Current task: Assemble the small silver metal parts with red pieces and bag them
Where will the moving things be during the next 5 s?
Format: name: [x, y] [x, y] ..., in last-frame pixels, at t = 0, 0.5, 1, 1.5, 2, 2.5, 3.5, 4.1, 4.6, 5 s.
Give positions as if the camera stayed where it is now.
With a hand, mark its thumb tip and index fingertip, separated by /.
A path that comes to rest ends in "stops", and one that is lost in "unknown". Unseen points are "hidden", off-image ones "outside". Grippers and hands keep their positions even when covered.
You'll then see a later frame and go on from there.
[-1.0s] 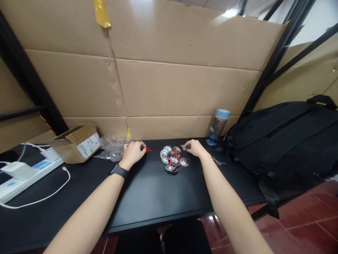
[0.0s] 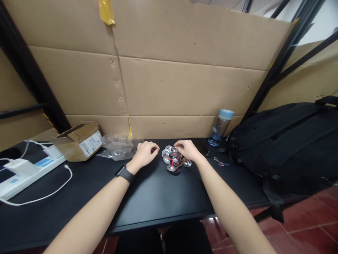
silver metal disc: [175, 150] [169, 149] [168, 150] [170, 149] [188, 143] [186, 147] hidden hidden hidden hidden
silver metal disc: hidden hidden hidden hidden [179, 150] [179, 150] [165, 149] [168, 148] [186, 145] [185, 148]
small red loop: hidden [165, 147] [164, 148] [164, 149] [146, 149] [151, 150] hidden hidden hidden hidden
left hand: [158, 150]/[159, 151] [165, 151]/[165, 149] [164, 150]/[164, 151] [165, 152]/[163, 153] [144, 149]/[143, 151] [150, 149]/[149, 152] [166, 151]/[168, 148] [166, 150]/[168, 150] [150, 148]/[147, 151] [149, 150]/[146, 152]
right hand: [178, 149]/[174, 149] [169, 148]/[167, 148] [167, 151]/[165, 148] [166, 155]/[164, 145] [186, 146]/[186, 141] [185, 149]/[183, 147] [169, 148]/[168, 148] [172, 146]/[173, 143] [190, 141]/[188, 142] [188, 146]/[186, 145]

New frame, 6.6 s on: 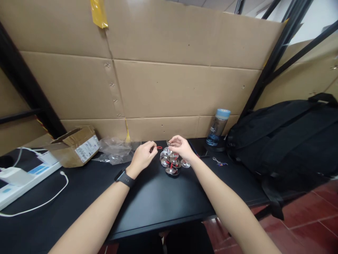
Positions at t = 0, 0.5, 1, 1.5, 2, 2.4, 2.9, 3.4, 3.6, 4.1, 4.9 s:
silver metal disc: [171, 143] [185, 148] [185, 148] [185, 147] hidden hidden hidden hidden hidden hidden hidden
silver metal disc: hidden [174, 155] [175, 149] [167, 150] [174, 145] [185, 148] [185, 148] [185, 148] [185, 149] hidden hidden
silver metal disc: hidden hidden hidden hidden hidden [172, 159] [172, 157] [165, 151] [161, 152] [171, 149] [186, 147]
small red loop: [160, 147] [148, 152] hidden hidden hidden hidden hidden hidden hidden hidden hidden
small red loop: hidden hidden hidden [163, 149] [155, 148] [147, 152] hidden hidden hidden hidden hidden
small red loop: hidden hidden hidden hidden hidden hidden hidden hidden hidden [157, 148] [147, 151]
left hand: [155, 148]/[156, 151] [146, 153]/[142, 156] [154, 154]/[154, 156] [161, 152]/[162, 154] [151, 149]/[151, 151] [146, 151]/[145, 153] [154, 155]/[157, 155] [162, 156]/[163, 156] [161, 153]/[161, 155] [155, 150]/[155, 154] [144, 151]/[143, 154]
right hand: [169, 149]/[173, 143] [184, 150]/[184, 147] [177, 148]/[175, 149] [162, 158]/[161, 146] [170, 151]/[172, 143] [182, 149]/[184, 146] [172, 155]/[172, 155] [168, 151]/[167, 150] [162, 154]/[162, 151] [167, 151]/[165, 151] [185, 153]/[184, 147]

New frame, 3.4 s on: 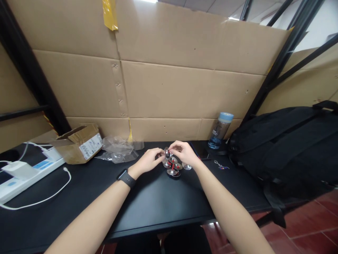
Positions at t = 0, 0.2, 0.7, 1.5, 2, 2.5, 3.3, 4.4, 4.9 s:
silver metal disc: [167, 152] [163, 153] [173, 151] [188, 149] [188, 149] [187, 149] hidden hidden [187, 149]
silver metal disc: hidden hidden hidden [173, 160] [173, 160] [173, 160] [174, 158] [170, 149] [167, 148]
small red loop: hidden hidden [160, 149] [149, 151] [149, 152] hidden hidden hidden hidden
left hand: [164, 157]/[165, 157] [163, 154]/[163, 156] [158, 151]/[157, 155] [146, 151]/[145, 154] [145, 152]/[145, 154] [145, 152]/[146, 154] [149, 151]/[150, 153] [169, 156]/[170, 156] [166, 153]/[168, 147]
right hand: [170, 152]/[169, 151] [165, 154]/[164, 152] [169, 152]/[168, 152] [186, 155]/[185, 149] [188, 154]/[187, 149] [187, 151]/[184, 147] [175, 159]/[174, 160] [170, 146]/[170, 149] [167, 149]/[166, 149]

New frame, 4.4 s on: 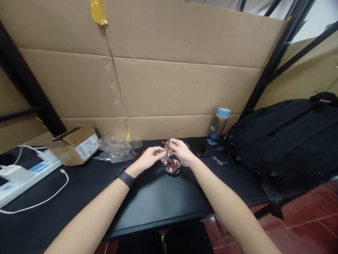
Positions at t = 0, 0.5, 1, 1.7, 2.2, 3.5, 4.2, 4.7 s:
silver metal disc: [168, 147] [164, 146] [159, 146] [174, 143] [184, 145] [184, 146] hidden hidden
silver metal disc: [166, 161] [166, 161] [166, 161] [166, 161] [166, 161] [167, 154] [167, 147] [183, 139]
small red loop: [164, 143] [164, 145] [158, 144] [152, 144] [148, 151] hidden hidden hidden
small red loop: hidden hidden hidden hidden [167, 161] [166, 150] [165, 146] [154, 145]
left hand: [167, 154]/[168, 153] [164, 150]/[165, 145] [161, 149]/[163, 148] [151, 147]/[153, 146] [146, 149]/[146, 151] [165, 153]/[167, 153] [163, 150]/[164, 149] [150, 146]/[151, 149]
right hand: [167, 144]/[167, 147] [164, 146]/[163, 147] [161, 154]/[162, 141] [169, 152]/[170, 142] [181, 148]/[182, 144] [164, 161]/[161, 153] [165, 155]/[164, 142] [179, 142]/[180, 138]

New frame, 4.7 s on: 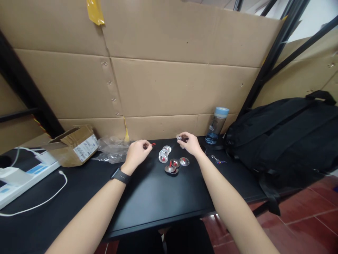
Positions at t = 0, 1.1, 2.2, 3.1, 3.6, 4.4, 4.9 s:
silver metal disc: [182, 138] hidden [183, 145] hidden hidden hidden hidden
silver metal disc: [164, 158] [163, 156] [165, 152] [181, 140] [184, 145] stops
small red loop: [164, 159] hidden [157, 154] [145, 152] hidden hidden hidden
left hand: [149, 146]/[150, 148] [162, 159]/[163, 161] [157, 155]/[159, 156] [145, 149]/[146, 149] [150, 158]/[151, 149] [146, 160]/[147, 159] [157, 150]/[161, 149]
right hand: [178, 141]/[178, 137] [176, 148]/[174, 143] [164, 159]/[161, 149] [178, 144]/[177, 138] [182, 145]/[182, 145] [169, 155]/[164, 153] [163, 148]/[163, 148]

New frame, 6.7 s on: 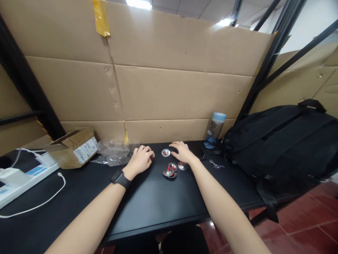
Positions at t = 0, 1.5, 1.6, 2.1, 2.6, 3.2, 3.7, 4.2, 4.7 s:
silver metal disc: [166, 152] [158, 151] [158, 151] [163, 152] [182, 149] stops
silver metal disc: [168, 173] [168, 173] [168, 173] [168, 173] [168, 173] [166, 171] [165, 159] [164, 152] [164, 153]
small red loop: [166, 154] [158, 151] [158, 151] [157, 153] [150, 156] hidden hidden hidden hidden
left hand: [149, 159]/[153, 159] [160, 154]/[160, 151] [159, 153]/[160, 152] [155, 153]/[157, 155] [151, 154]/[152, 154] [167, 166]/[168, 169] [160, 157]/[165, 157] [159, 152]/[159, 151] [160, 155]/[161, 154]
right hand: [173, 151]/[170, 147] [159, 154]/[158, 152] [158, 157]/[158, 148] [161, 158]/[160, 150] [181, 149]/[182, 147] [178, 149]/[177, 146] [163, 166]/[160, 158] [160, 157]/[157, 149] [159, 160]/[161, 150]

